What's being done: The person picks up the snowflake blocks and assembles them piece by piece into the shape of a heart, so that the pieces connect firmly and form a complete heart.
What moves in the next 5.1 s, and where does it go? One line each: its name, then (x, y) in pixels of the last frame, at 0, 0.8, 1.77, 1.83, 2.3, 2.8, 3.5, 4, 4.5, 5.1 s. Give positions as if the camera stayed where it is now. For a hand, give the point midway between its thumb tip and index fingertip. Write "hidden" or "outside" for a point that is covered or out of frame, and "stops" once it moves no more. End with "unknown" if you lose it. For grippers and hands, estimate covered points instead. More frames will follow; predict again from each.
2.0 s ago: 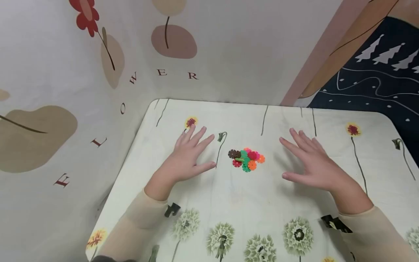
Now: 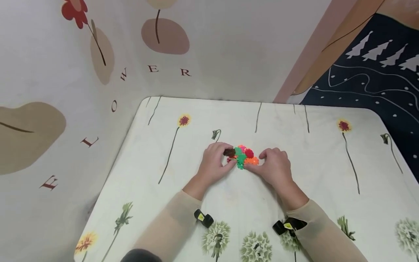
orange snowflake block: (249, 162) (249, 163) (244, 159) (244, 159) (245, 159) (247, 158) (244, 160) (243, 161) (243, 162) (241, 155)
right hand: (248, 164) (244, 165) (238, 162) (238, 162) (238, 162) (240, 161) (239, 161) (239, 163) (238, 164) (233, 157)

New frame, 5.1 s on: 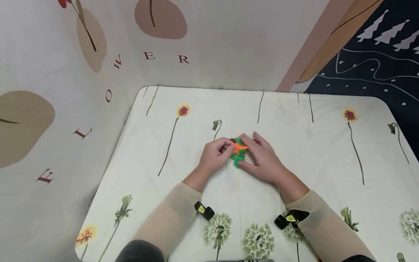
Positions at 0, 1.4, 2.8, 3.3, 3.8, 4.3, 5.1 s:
orange snowflake block: hidden (241, 139) (246, 135) (251, 145) stops
right hand: (234, 149) (234, 152) (238, 147) (244, 145) (243, 145) (242, 146) (247, 146)

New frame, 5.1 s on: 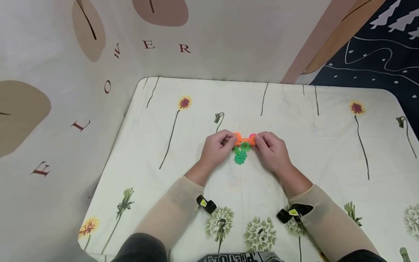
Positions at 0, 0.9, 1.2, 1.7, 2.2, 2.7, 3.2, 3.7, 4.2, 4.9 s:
right hand: (250, 140) (250, 140) (250, 140) (249, 140) (248, 140) (248, 138) (246, 143) (248, 149) (249, 142) (256, 132)

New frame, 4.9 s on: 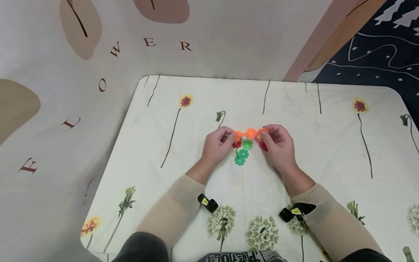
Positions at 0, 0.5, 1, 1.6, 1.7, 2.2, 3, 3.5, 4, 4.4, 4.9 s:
orange snowflake block: (244, 135) (245, 135) (247, 140) (247, 143) (247, 143) (246, 143) (246, 141) (246, 138) (247, 138) (245, 141) (242, 140)
orange snowflake block: (251, 134) (251, 134) (253, 142) (254, 145) (254, 145) (252, 146) (253, 143) (254, 139) (254, 138) (252, 140) (247, 143)
left hand: (230, 136) (230, 136) (232, 139) (234, 138) (234, 138) (233, 137) (232, 137) (232, 138) (234, 139) (240, 143) (239, 142)
right hand: (258, 131) (257, 131) (255, 129) (253, 131) (253, 131) (251, 134) (244, 139) (246, 140) (245, 139) (243, 141) (241, 145)

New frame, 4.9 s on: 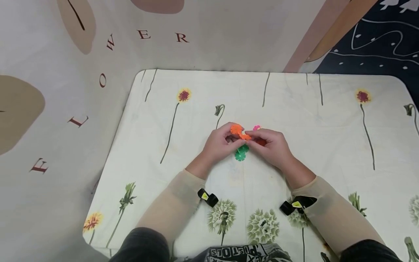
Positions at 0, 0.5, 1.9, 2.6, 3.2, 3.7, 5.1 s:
orange snowflake block: (236, 130) (239, 117) (242, 121) (242, 122) (243, 122) (244, 123) (231, 111)
orange snowflake block: (241, 135) (238, 125) (242, 129) (242, 130) (243, 130) (243, 131) (233, 119)
orange snowflake block: (247, 138) (234, 129) (241, 133) (242, 134) (242, 134) (243, 136) (233, 124)
orange snowflake block: hidden hidden (248, 136) (249, 137) (248, 136) (248, 138) (241, 126)
left hand: (238, 136) (228, 125) (234, 136) (235, 138) (234, 137) (235, 140) (227, 127)

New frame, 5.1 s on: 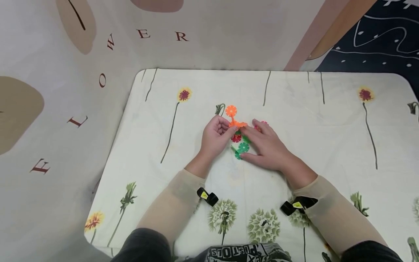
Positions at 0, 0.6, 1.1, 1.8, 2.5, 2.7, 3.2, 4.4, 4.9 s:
orange snowflake block: (231, 111) (233, 111) (233, 111) (234, 112) (234, 112) (235, 112) (235, 111) (241, 115) (241, 118)
orange snowflake block: (233, 119) (234, 119) (234, 119) (234, 119) (235, 119) (236, 120) (235, 119) (240, 123) (240, 125)
orange snowflake block: (234, 124) (235, 124) (234, 124) (235, 125) (235, 124) (236, 125) (236, 125) (239, 128) (240, 130)
orange snowflake block: (241, 125) (241, 126) (242, 126) (242, 127) (242, 127) (242, 128) (242, 128) (245, 131) (245, 133)
orange snowflake block: hidden hidden hidden (246, 131) (248, 140) (249, 141) (251, 138) (253, 131) (252, 133)
light green snowflake block: hidden hidden hidden (249, 139) (251, 146) (252, 148) (254, 154) stops
right hand: (235, 142) (233, 145) (233, 145) (240, 138) (240, 141) (241, 141) (242, 140) (248, 130) (248, 133)

